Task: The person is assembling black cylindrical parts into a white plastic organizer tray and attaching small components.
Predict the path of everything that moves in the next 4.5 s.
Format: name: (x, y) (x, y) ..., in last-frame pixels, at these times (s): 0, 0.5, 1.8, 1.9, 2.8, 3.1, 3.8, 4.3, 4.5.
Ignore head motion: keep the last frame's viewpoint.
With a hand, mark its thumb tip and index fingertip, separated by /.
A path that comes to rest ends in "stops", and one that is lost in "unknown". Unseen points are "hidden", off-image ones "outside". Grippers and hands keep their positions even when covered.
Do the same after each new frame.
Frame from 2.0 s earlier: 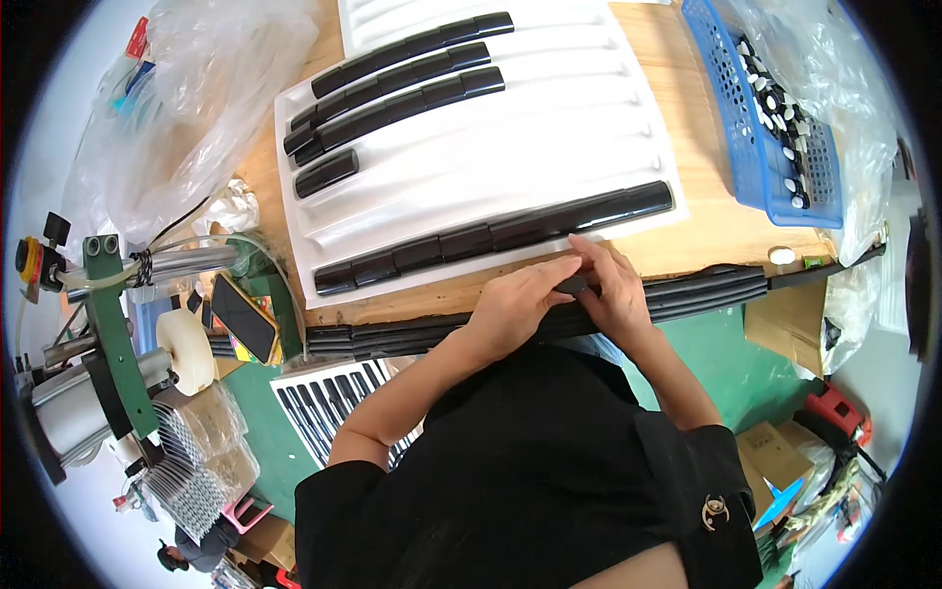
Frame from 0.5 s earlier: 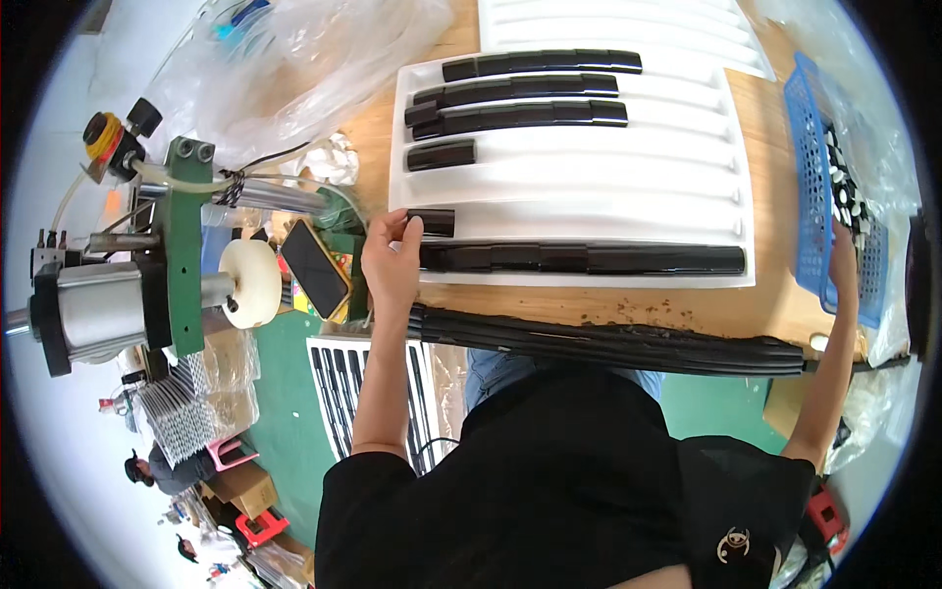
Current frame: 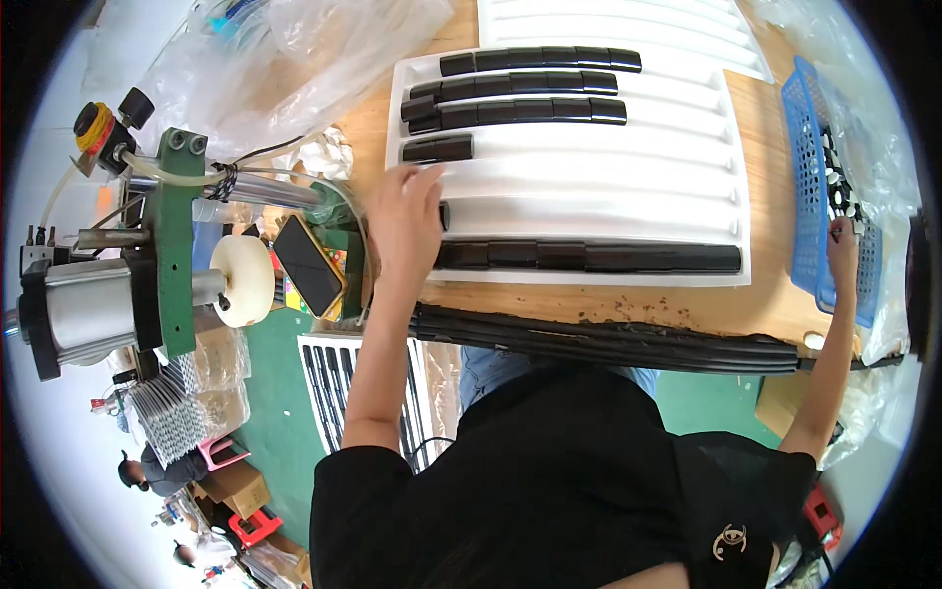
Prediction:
glossy black cap: (455, 147) (493, 175) hidden hidden (603, 316) (603, 326) (600, 323) (482, 219) (471, 220)
left hand: (441, 191)/(439, 172) (495, 187)/(496, 155) (587, 326)/(598, 305) (588, 325)/(599, 305) (593, 330)/(608, 302) (588, 333)/(608, 310) (582, 330)/(603, 312) (468, 220)/(454, 202) (462, 227)/(450, 207)
right hand: (830, 228)/(834, 224) (625, 318)/(633, 298) (596, 317)/(600, 290) (596, 318)/(600, 290) (608, 336)/(604, 286) (615, 320)/(608, 275) (607, 314)/(596, 284) (839, 277)/(848, 260) (833, 258)/(841, 252)

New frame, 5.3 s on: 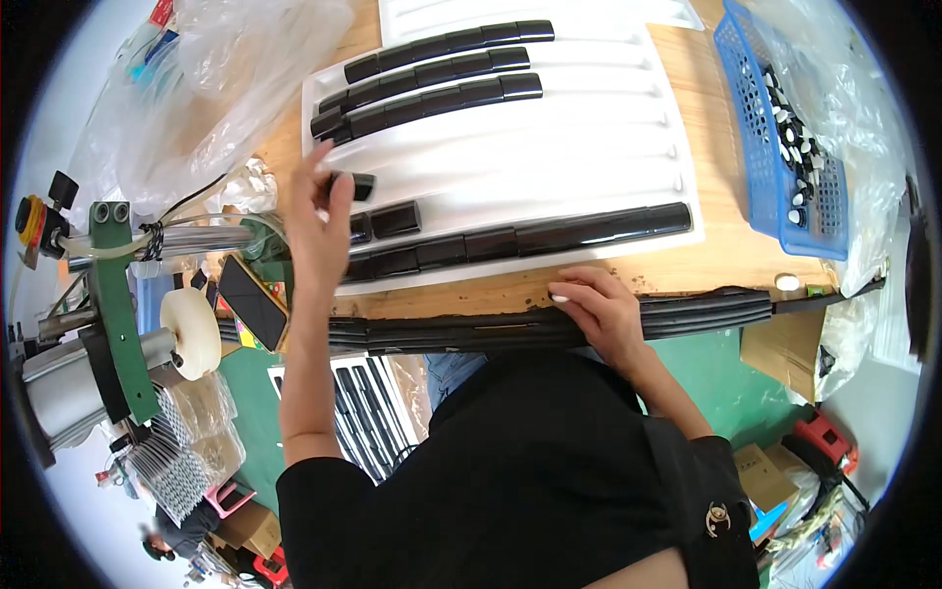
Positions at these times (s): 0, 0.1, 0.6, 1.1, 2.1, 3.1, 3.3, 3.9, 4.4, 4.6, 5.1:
glossy black cap: (350, 186) (409, 225) (567, 291) (569, 298) (459, 203) (439, 211) stops
glossy black cap: (521, 87) (521, 87) (521, 87) (521, 87) (521, 87) (523, 77) (518, 82) (575, 290) (590, 295) stops
left hand: (346, 179)/(341, 160) (399, 215)/(403, 193) (561, 305)/(573, 271) (552, 304)/(568, 284) (457, 218)/(438, 195) (524, 100)/(530, 82) (525, 109)/(531, 82) (567, 304)/(582, 272) (577, 307)/(590, 282) (574, 314)/(584, 288) (566, 312)/(582, 288)
right hand: (567, 301)/(562, 286) (565, 300)/(561, 283) (575, 303)/(575, 252) (577, 311)/(574, 261) (797, 224)/(800, 203) (586, 297)/(592, 272) (588, 301)/(596, 278) (588, 305)/(584, 265) (594, 296)/(583, 269) (589, 307)/(582, 285) (587, 309)/(578, 290)

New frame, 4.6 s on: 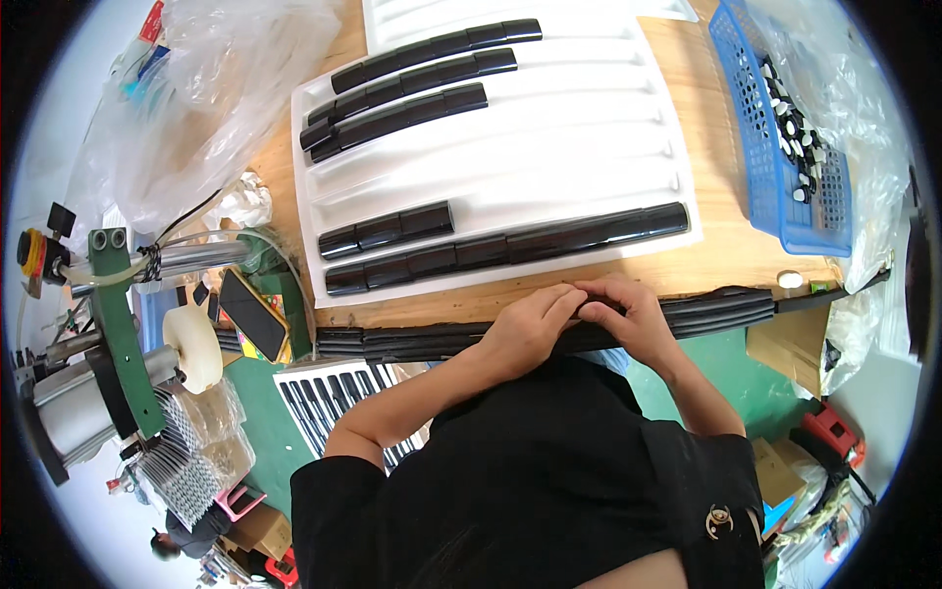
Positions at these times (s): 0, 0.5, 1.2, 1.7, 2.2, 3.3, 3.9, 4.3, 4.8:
glossy black cap: (587, 302) (586, 304) (584, 307) hidden hidden (471, 211) stops
glossy black cap: (464, 99) (464, 99) (464, 99) (464, 99) (464, 99) (464, 99) (473, 94) (492, 170) (567, 291)
left hand: (571, 320)/(581, 293) (563, 317)/(579, 294) (563, 318)/(582, 287) (562, 314)/(580, 296) (556, 313)/(570, 294) (469, 228)/(450, 201) (472, 109)/(488, 96) (493, 184)/(500, 145) (556, 306)/(573, 277)
right hand: (587, 312)/(580, 289) (585, 314)/(576, 295) (584, 307)/(567, 264) (582, 310)/(573, 281) (565, 310)/(559, 276) (786, 147)/(794, 141) (810, 139)/(810, 131) (592, 290)/(584, 277) (582, 299)/(575, 251)

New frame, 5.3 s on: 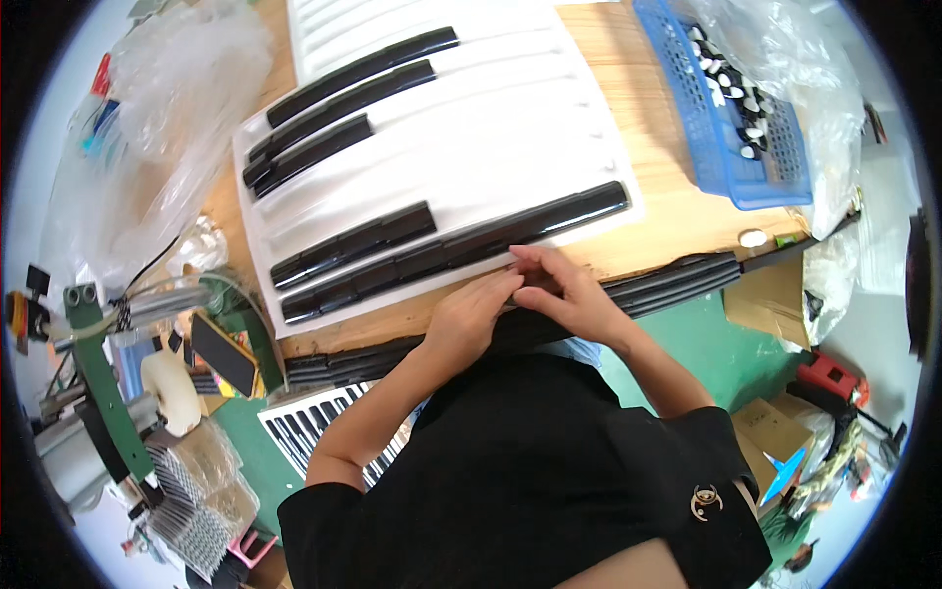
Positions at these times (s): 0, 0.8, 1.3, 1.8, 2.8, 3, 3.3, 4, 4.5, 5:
glossy black cap: (498, 257) (468, 202) (461, 196) stops
glossy black cap: (353, 131) (353, 131) (353, 131) (363, 125) (417, 284) (427, 303) (489, 299) (482, 305) (479, 230) (516, 179)
small black and white insert: hidden hidden hidden (744, 161) (485, 299) (483, 300) hidden hidden hidden hidden
left hand: (507, 304)/(518, 278) (473, 213)/(453, 182) (473, 209)/(449, 187) (396, 136)/(389, 114) (398, 277)/(415, 248) (435, 314)/(428, 269) (481, 312)/(493, 273) (479, 309)/(486, 289) (482, 245)/(463, 215) (518, 202)/(498, 175)
right hand: (522, 296)/(515, 250) (750, 138)/(754, 118) (753, 142)/(756, 141) (757, 174)/(746, 147) (514, 299)/(478, 288) (507, 301)/(483, 285) (513, 297)/(499, 277) (491, 293)/(476, 276) (717, 142)/(714, 129) (735, 170)/(731, 144)

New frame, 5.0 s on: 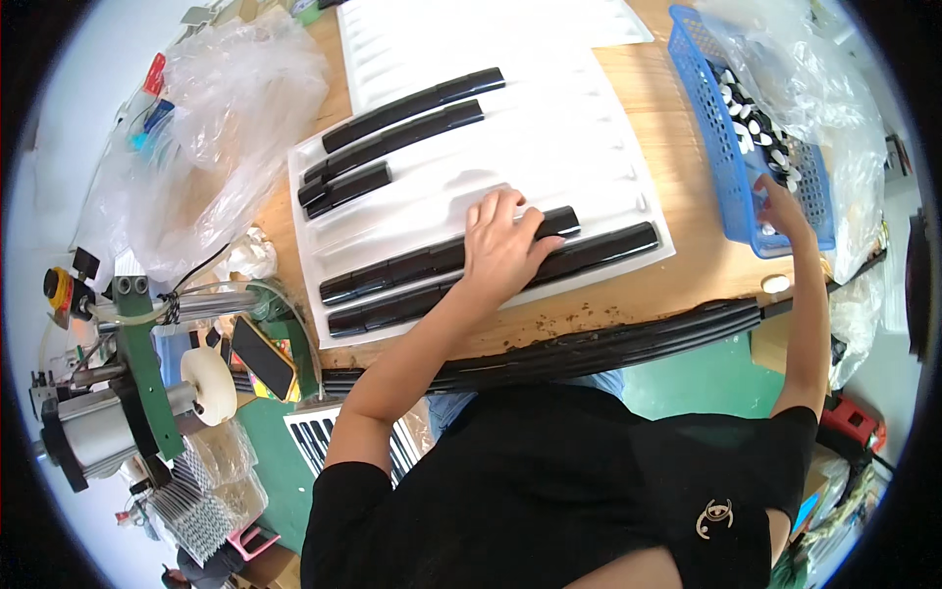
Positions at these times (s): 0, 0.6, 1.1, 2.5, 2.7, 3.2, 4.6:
glossy black cap: (374, 177) (381, 202) (389, 228) (552, 334) (549, 315) (540, 264) (605, 216)
left hand: (555, 245)/(538, 218) (381, 187)/(376, 166) (378, 242)/(372, 209) (543, 336)/(556, 311) (536, 334)/(551, 310) (531, 284)/(516, 238) (588, 244)/(576, 234)
right hand: (764, 215)/(761, 189) (771, 206)/(778, 184) (734, 177)/(734, 159) (565, 324)/(559, 299) (559, 324)/(553, 298) (750, 127)/(746, 119) (745, 94)/(753, 83)

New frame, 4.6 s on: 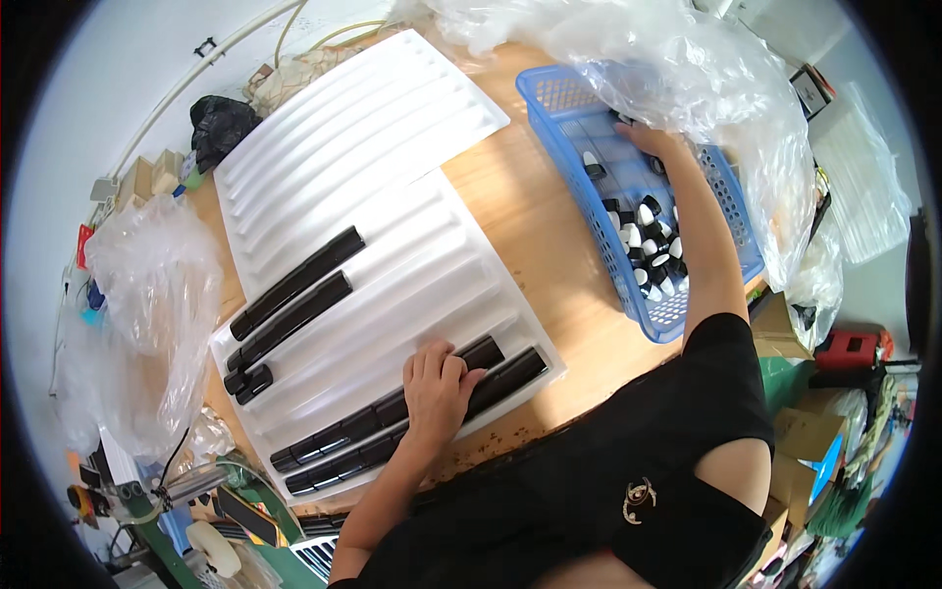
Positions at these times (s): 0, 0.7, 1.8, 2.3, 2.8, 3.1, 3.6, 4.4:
glossy black cap: (261, 377) (261, 377) (473, 456) (462, 452) (458, 446) (455, 443) (466, 453) (473, 453)
left hand: (478, 375)/(460, 373) (317, 367)/(316, 358) (460, 474)/(462, 453) (453, 467)/(453, 452) (447, 466)/(451, 453) (438, 454)/(439, 437) (449, 468)/(441, 449) (468, 464)/(461, 446)
right hand: (622, 123)/(628, 106) (675, 194)/(674, 181) (478, 453)/(469, 442) (467, 464)/(456, 440) (458, 462)/(447, 438) (479, 445)/(465, 427) (484, 468)/(473, 439) (486, 460)/(481, 439)

